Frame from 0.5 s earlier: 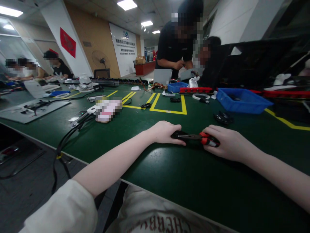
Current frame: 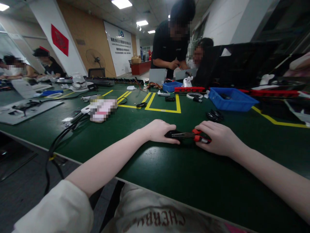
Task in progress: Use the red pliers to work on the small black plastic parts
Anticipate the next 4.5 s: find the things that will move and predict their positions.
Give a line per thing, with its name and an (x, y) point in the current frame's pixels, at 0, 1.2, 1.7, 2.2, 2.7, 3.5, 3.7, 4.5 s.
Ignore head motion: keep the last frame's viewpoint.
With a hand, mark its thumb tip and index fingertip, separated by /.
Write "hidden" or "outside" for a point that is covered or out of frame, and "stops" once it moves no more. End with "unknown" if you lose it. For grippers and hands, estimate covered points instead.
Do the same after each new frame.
small black plastic part: (172, 135) (175, 138) (176, 137) (175, 136) (175, 137) (176, 137) (176, 138) (177, 141)
left hand: (179, 144)/(170, 134) (182, 147)/(170, 138) (183, 143)/(171, 138) (183, 142)/(171, 138) (183, 142)/(170, 138) (183, 143)/(170, 139) (182, 146)/(172, 137) (183, 152)/(175, 140)
right hand: (196, 138)/(195, 132) (199, 134)/(194, 129) (198, 135)/(194, 131) (198, 135)/(191, 126) (197, 135)/(195, 131) (197, 134)/(195, 129) (198, 133)/(195, 129) (204, 132)/(194, 126)

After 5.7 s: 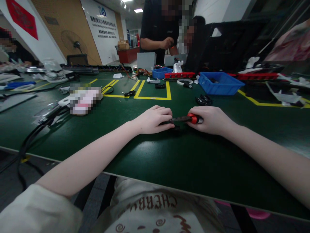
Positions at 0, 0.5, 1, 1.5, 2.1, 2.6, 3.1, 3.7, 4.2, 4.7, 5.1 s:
red-handled needle-nose pliers: (190, 118) (190, 117) (191, 117) (191, 119) (193, 120) (193, 119) (194, 122) (193, 125) (193, 126) (193, 124) (192, 121)
small black plastic part: (170, 126) (173, 128) (173, 128) (169, 126) (170, 127) (170, 127) (169, 128) (169, 131) (170, 132) (171, 130) (172, 126)
left hand: (173, 125)/(170, 125) (173, 123)/(169, 127) (170, 122)/(169, 126) (171, 132)/(173, 124) (172, 135)/(174, 123) (172, 134)/(173, 124) (172, 136)/(170, 126) (172, 143)/(168, 128) (172, 141)/(168, 128) (172, 135)/(169, 128) (171, 130)/(175, 122)
right hand: (188, 122)/(192, 121) (189, 120)/(191, 118) (190, 120)/(194, 118) (189, 121)/(192, 119) (191, 122)/(193, 120) (192, 121)/(195, 119) (193, 124)/(194, 123) (189, 128)/(193, 125) (189, 128)/(193, 126) (189, 127)/(193, 124) (188, 123)/(195, 122)

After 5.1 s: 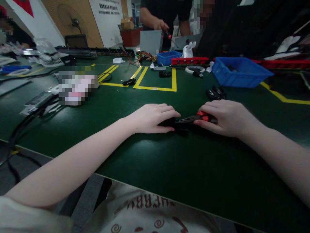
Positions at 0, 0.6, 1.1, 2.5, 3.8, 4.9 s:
left hand: (172, 128)/(178, 118) (171, 125)/(173, 121) (173, 125)/(172, 124) (173, 120)/(173, 122) (171, 125)/(172, 122) (172, 125)/(173, 122)
right hand: (194, 121)/(202, 119) (193, 118)/(201, 116) (191, 120)/(199, 115) (191, 117)/(199, 114) (190, 119)/(199, 117) (189, 119)/(197, 117)

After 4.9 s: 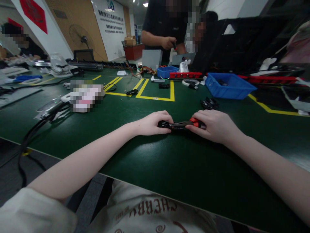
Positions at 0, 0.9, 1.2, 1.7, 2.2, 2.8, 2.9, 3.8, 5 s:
red-handled needle-nose pliers: (191, 123) (191, 123) (192, 122) (192, 123) (192, 122) (195, 121) (195, 120) (200, 115) (194, 118)
small black plastic part: (170, 126) (171, 125) (172, 125) (172, 125) (171, 125) (175, 125) (176, 124) (167, 118) (166, 118)
left hand: (170, 131)/(172, 129) (172, 129)/(171, 129) (171, 129)/(171, 128) (171, 129)/(171, 128) (169, 130)/(175, 125) (170, 128)/(173, 127) (170, 125)/(172, 126) (168, 122)/(169, 122) (163, 121)/(164, 121)
right hand: (185, 126)/(193, 124) (186, 126)/(194, 124) (187, 126)/(195, 123) (187, 126)/(193, 123) (187, 125)/(194, 124) (190, 124)/(197, 121) (191, 123)/(199, 121) (197, 115)/(202, 116) (190, 122)/(193, 117)

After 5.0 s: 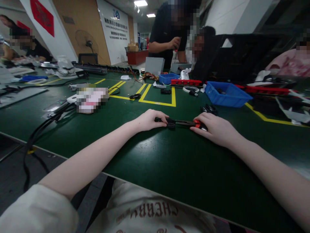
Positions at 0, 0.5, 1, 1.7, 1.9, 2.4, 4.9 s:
red-handled needle-nose pliers: (195, 124) (194, 123) (186, 125) (186, 124) (187, 124) (187, 125) (196, 118)
right hand: (191, 127)/(194, 123) (193, 128)/(196, 123) (184, 131)/(188, 122) (185, 131)/(188, 124) (185, 130)/(189, 125) (183, 131)/(189, 126) (196, 130)/(189, 119)

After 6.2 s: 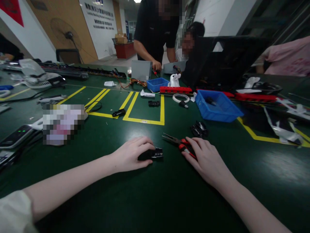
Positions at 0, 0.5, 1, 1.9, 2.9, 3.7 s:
red-handled needle-nose pliers: (181, 144) (180, 147) (177, 153) (178, 153) (176, 151) (176, 153)
small black plastic part: (153, 154) (154, 152) (153, 149) (153, 145) stops
left hand: (151, 160)/(155, 150) (152, 157)/(156, 153) (151, 152)/(155, 149) stops
right hand: (184, 151)/(185, 139) (183, 154)/(184, 141) (180, 159)/(179, 146) (182, 158)/(182, 146) (182, 156)/(179, 141) (178, 158)/(179, 144)

